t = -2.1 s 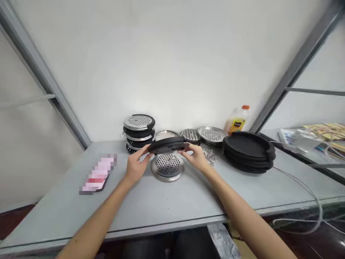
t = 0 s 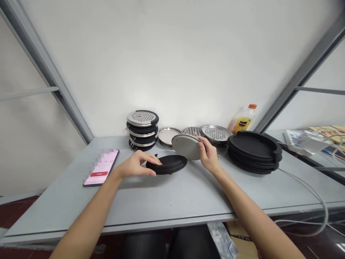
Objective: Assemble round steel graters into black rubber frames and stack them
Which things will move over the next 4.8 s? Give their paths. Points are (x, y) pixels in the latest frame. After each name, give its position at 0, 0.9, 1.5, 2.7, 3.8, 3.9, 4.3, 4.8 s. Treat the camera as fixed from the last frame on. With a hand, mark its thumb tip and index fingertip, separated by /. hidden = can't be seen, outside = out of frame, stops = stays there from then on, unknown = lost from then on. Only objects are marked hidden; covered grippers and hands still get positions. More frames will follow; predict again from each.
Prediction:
black round rubber frame: (167, 164) (165, 165) (167, 167) (170, 168) stops
round perforated steel grater: (188, 147) (179, 160) (181, 162) (177, 164) (174, 166) stops
left hand: (156, 176)/(162, 167) (165, 170)/(169, 157) (166, 172)/(171, 160) (165, 180)/(167, 160) (164, 185)/(166, 153) (163, 184)/(165, 152) (163, 182)/(165, 151) (162, 182)/(166, 155)
right hand: (200, 143)/(194, 139) (182, 179)/(177, 167) (187, 161)/(184, 154) (189, 155)/(186, 155) (185, 179)/(180, 154) (186, 179)/(181, 152) (186, 180)/(181, 153) (187, 182)/(181, 155)

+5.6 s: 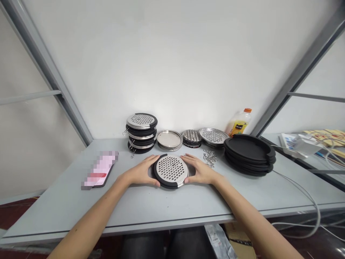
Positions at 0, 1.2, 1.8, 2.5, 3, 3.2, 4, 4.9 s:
black round rubber frame: (170, 171) (168, 170) (169, 166) (175, 159) (171, 165) (169, 165) (170, 167) (177, 162)
round perforated steel grater: (172, 170) (170, 168) (172, 162) (182, 149) (173, 162) (172, 163) (172, 166) (175, 176)
right hand: (185, 185)/(179, 157) (181, 182)/(178, 155) (184, 165)/(180, 156) (189, 157)/(185, 153) (184, 168)/(181, 157) (184, 171)/(178, 161) (180, 184)/(174, 161) (189, 154)/(185, 150)

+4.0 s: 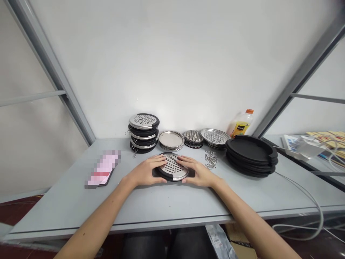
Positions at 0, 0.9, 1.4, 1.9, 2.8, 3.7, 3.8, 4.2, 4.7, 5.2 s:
black round rubber frame: (172, 167) (179, 161) (173, 168) (172, 170) (169, 166) (166, 164) (167, 164) (166, 164) (166, 164) (163, 171)
round perforated steel grater: (174, 165) (177, 176) (179, 182) (178, 183) (175, 179) hidden hidden hidden hidden hidden
small metal wire hook: hidden hidden hidden hidden hidden hidden hidden hidden (196, 157) (189, 154)
left hand: (165, 183)/(168, 161) (165, 169)/(164, 148) (168, 194)/(173, 159) (166, 193)/(171, 162) (166, 188)/(166, 161) (165, 184)/(164, 160) (165, 184)/(164, 160) (165, 184)/(164, 160) (164, 183)/(164, 160) (161, 169)/(164, 160)
right hand: (182, 184)/(176, 161) (191, 154)/(187, 150) (185, 157)/(179, 159) (186, 159)/(181, 161) (189, 156)/(186, 156) (195, 158)/(194, 150) (197, 159)/(192, 150) (197, 157)/(197, 158) (196, 157)/(195, 158) (188, 145)/(189, 148)

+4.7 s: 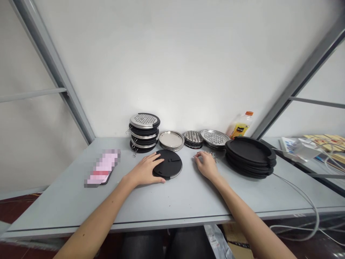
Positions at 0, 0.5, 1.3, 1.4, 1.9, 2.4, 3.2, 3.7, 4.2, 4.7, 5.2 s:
black round rubber frame: (167, 164) (163, 171) (166, 171) (165, 172) (168, 173) (173, 173) stops
small metal wire hook: (196, 158) (190, 154) (182, 146) (183, 147) (177, 149) (178, 148) (169, 156) (174, 153) (173, 152) (168, 155) (168, 155)
left hand: (165, 183)/(164, 160) (162, 169)/(164, 160) (174, 174)/(165, 167) (177, 173)/(166, 169) (169, 182)/(169, 158) (170, 159)/(171, 160) (167, 157)/(168, 158) (166, 158)/(168, 159) (164, 156)/(167, 156) stops
right hand: (196, 157)/(196, 158) (189, 146)/(190, 148) (180, 148)/(179, 141) (179, 149)/(179, 143) (176, 146)/(174, 148) (176, 147)/(173, 144) (170, 156)/(168, 155) (173, 150)/(171, 149) (173, 151)/(169, 148) (170, 156)/(168, 153) (171, 156)/(168, 154)

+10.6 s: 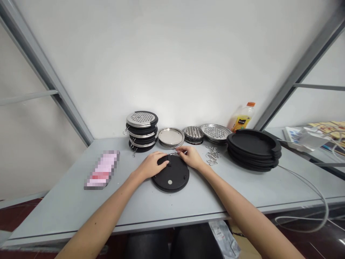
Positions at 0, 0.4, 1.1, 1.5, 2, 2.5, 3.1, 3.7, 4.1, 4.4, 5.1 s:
black round rubber frame: (170, 173) (170, 173) (170, 173) (170, 174) (170, 174) (174, 171) (168, 152) (171, 153) (173, 151) (168, 152) (168, 155)
round perforated steel grater: hidden hidden hidden hidden hidden hidden (168, 158) (174, 155) (175, 153) (168, 150) (167, 147)
small metal wire hook: (174, 151) (174, 151) (173, 151) (174, 154) (173, 154) (177, 149) hidden hidden hidden (181, 156) (178, 152)
left hand: (168, 161)/(170, 156) (168, 161)/(171, 155) (168, 161)/(170, 156) (167, 161)/(171, 156) (168, 161)/(170, 155) (171, 196)/(176, 163) (157, 153)/(164, 157) (168, 168)/(164, 144) (168, 169)/(178, 157) (160, 157)/(167, 148) (163, 157)/(163, 145)
right hand: (180, 152)/(175, 151) (180, 151)/(176, 151) (180, 153)/(175, 150) (178, 155)/(173, 155) (177, 155)/(173, 155) (180, 148)/(177, 148) (181, 147)/(173, 149) (181, 142)/(178, 148) (181, 141)/(177, 142) (183, 141)/(179, 140) (175, 157)/(177, 147)

